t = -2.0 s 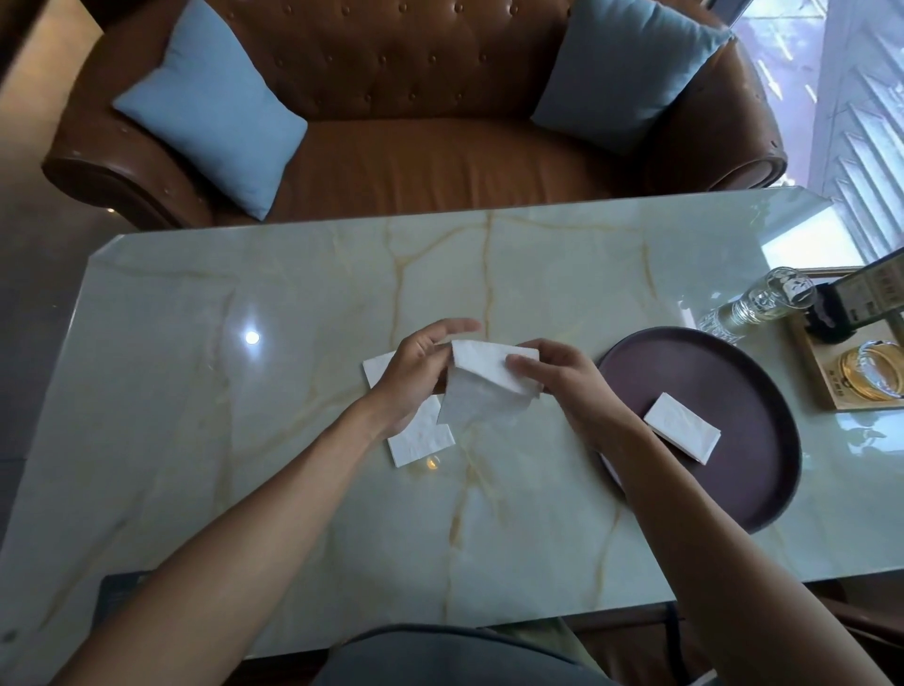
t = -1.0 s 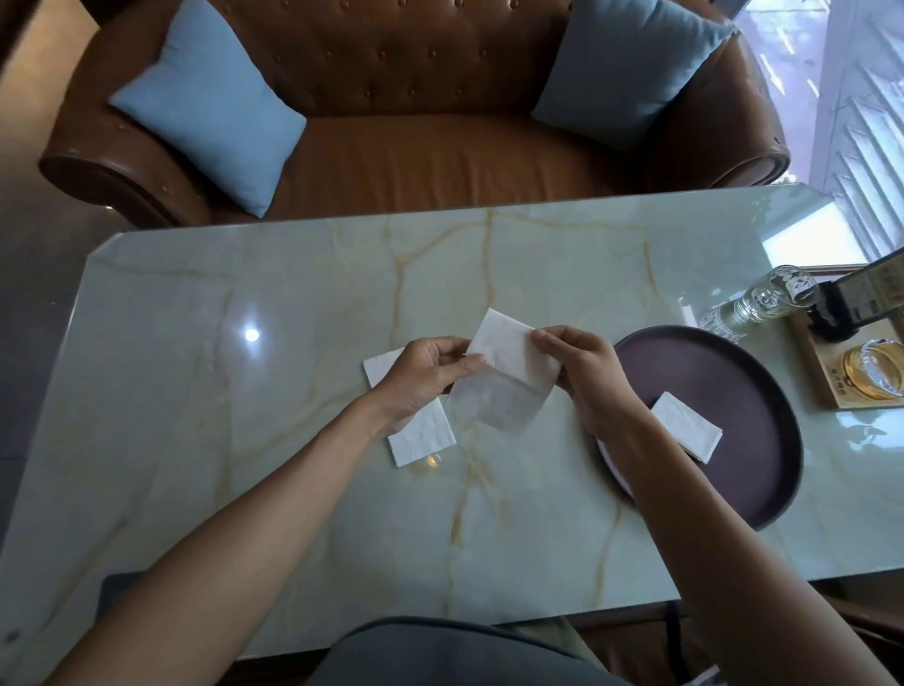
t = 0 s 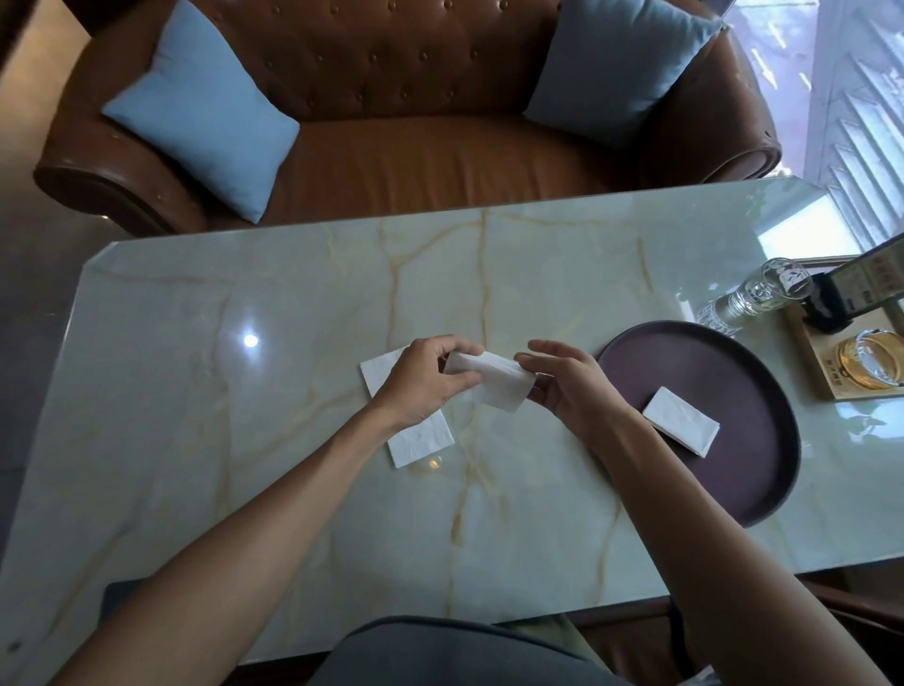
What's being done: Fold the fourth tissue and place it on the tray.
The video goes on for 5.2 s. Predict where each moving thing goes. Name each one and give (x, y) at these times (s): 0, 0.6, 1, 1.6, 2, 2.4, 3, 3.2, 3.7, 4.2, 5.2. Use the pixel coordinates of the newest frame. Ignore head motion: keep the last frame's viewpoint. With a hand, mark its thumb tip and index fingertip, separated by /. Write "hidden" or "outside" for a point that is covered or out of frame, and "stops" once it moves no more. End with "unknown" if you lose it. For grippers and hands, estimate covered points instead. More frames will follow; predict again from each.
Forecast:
white paper tissue: (493, 379) (490, 375) (488, 372) (491, 336) (485, 349) (486, 358) (490, 371) (498, 381) (483, 349) (490, 350) (518, 380)
left hand: (487, 375)/(486, 355) (461, 378)/(482, 352) (480, 384)/(483, 374) (464, 342)/(472, 349) (450, 325)/(459, 336) (447, 334)/(468, 341) (476, 359)/(479, 360) (484, 371)/(488, 374) (477, 354)/(490, 367) (483, 356)/(495, 374) (525, 368)/(514, 286)
right hand: (520, 362)/(523, 347) (524, 370)/(515, 346) (519, 378)/(509, 363) (510, 365)/(512, 364) (514, 367)/(516, 371) (514, 355)/(517, 349) (514, 348)/(507, 360) (517, 343)/(513, 365) (510, 366)/(507, 386) (504, 380)/(510, 385) (549, 381)/(549, 393)

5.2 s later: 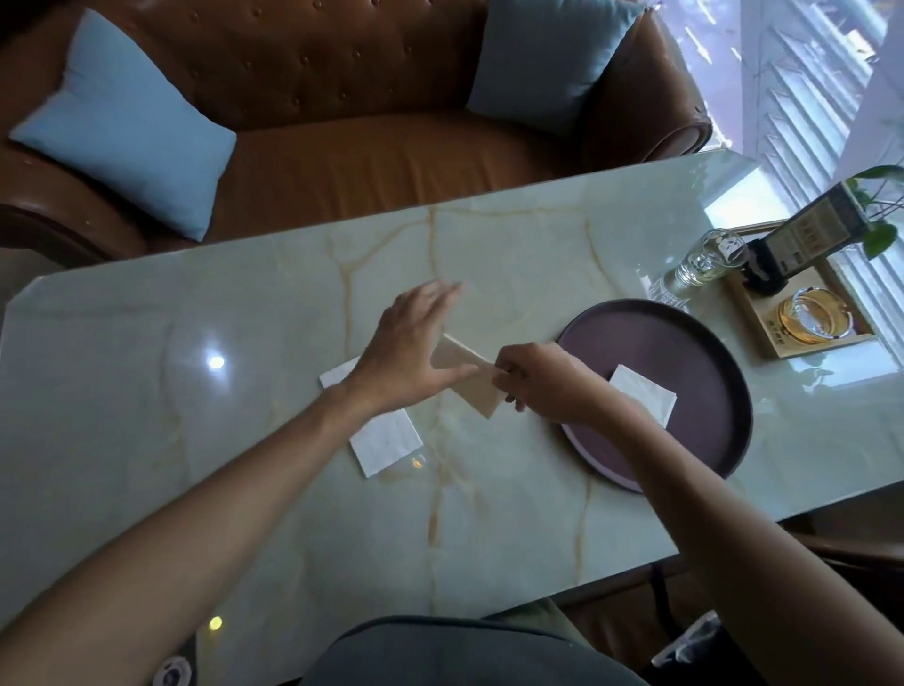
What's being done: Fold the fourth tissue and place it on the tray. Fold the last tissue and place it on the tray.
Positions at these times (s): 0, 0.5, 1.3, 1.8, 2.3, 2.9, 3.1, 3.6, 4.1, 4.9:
white paper tissue: (472, 376) (516, 384) (621, 398) (649, 391) (649, 390) (656, 393) (659, 395) (655, 397) (646, 394) (646, 394)
left hand: (476, 364)/(457, 283) (501, 364)/(484, 379) (596, 407)/(593, 398) (621, 381)/(619, 382) (620, 383)/(611, 377) (632, 397)/(614, 373) (630, 415)/(642, 354) (619, 403)/(635, 372) (587, 387)/(583, 354) (351, 415)/(341, 422)
right hand: (503, 374)/(504, 386) (545, 367)/(547, 378) (644, 400)/(628, 412) (673, 409)/(663, 410) (685, 404)/(678, 412) (682, 403)/(684, 411) (654, 423)/(693, 388) (666, 426)/(670, 394) (627, 385)/(641, 356) (388, 405)/(409, 387)

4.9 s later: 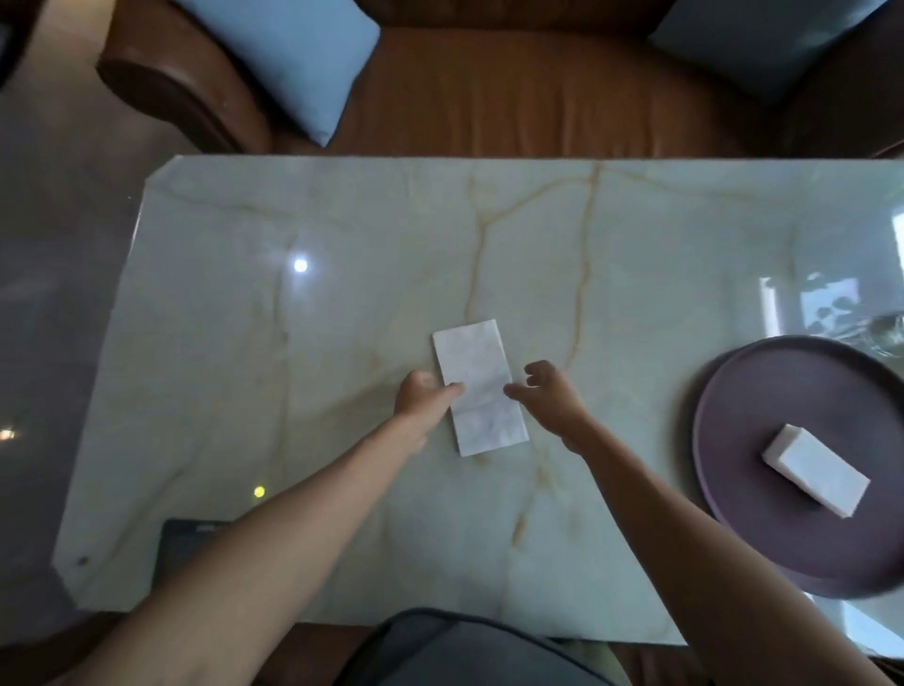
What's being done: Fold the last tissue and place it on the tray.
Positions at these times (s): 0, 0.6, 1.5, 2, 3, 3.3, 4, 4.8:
white paper tissue: (480, 386) (488, 414) (567, 378) (578, 371) (592, 378) (597, 396) (603, 377) (787, 429)
left hand: (463, 389)/(452, 394) (474, 398)/(441, 408) (554, 360)/(555, 326) (585, 350)/(585, 346) (561, 353)/(557, 349) (570, 367)/(576, 360) (592, 348)/(606, 352) (792, 391)/(791, 393)
right hand: (505, 389)/(527, 372) (505, 398)/(497, 400) (602, 365)/(589, 370) (624, 356)/(619, 350) (633, 388)/(638, 396) (639, 379)/(628, 377) (633, 387)/(631, 406) (898, 465)/(871, 470)

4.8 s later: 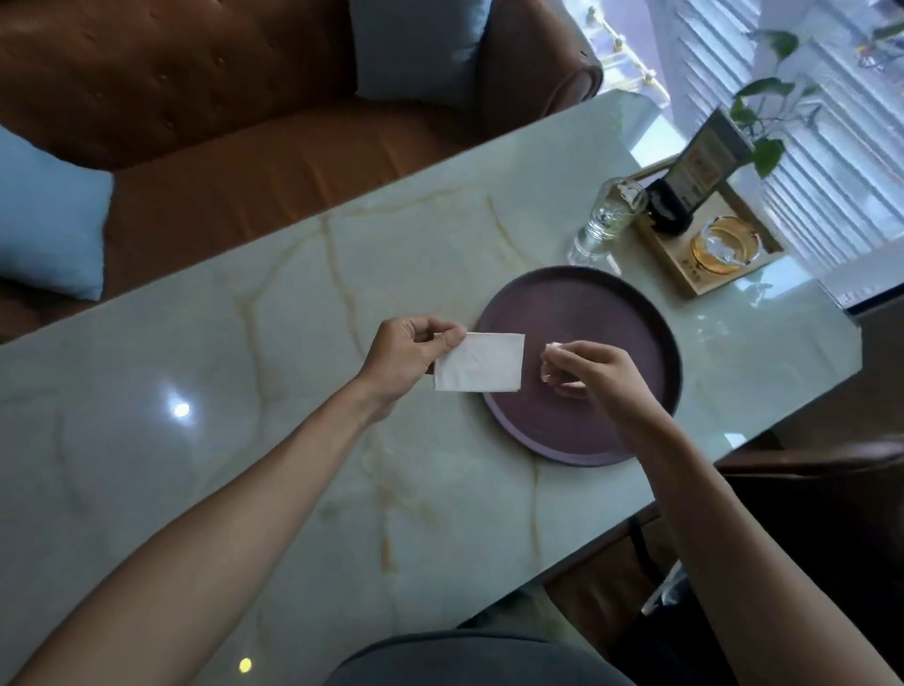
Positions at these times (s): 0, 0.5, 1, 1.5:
white paper tissue: (480, 362) (591, 368) (604, 363) (584, 366)
left hand: (461, 335)/(461, 337) (552, 336)/(553, 335) (579, 361)/(576, 364) (562, 359)/(555, 359)
right hand: (549, 350)/(542, 361) (609, 357)/(603, 362) (624, 361)/(627, 365) (608, 366)/(613, 365)

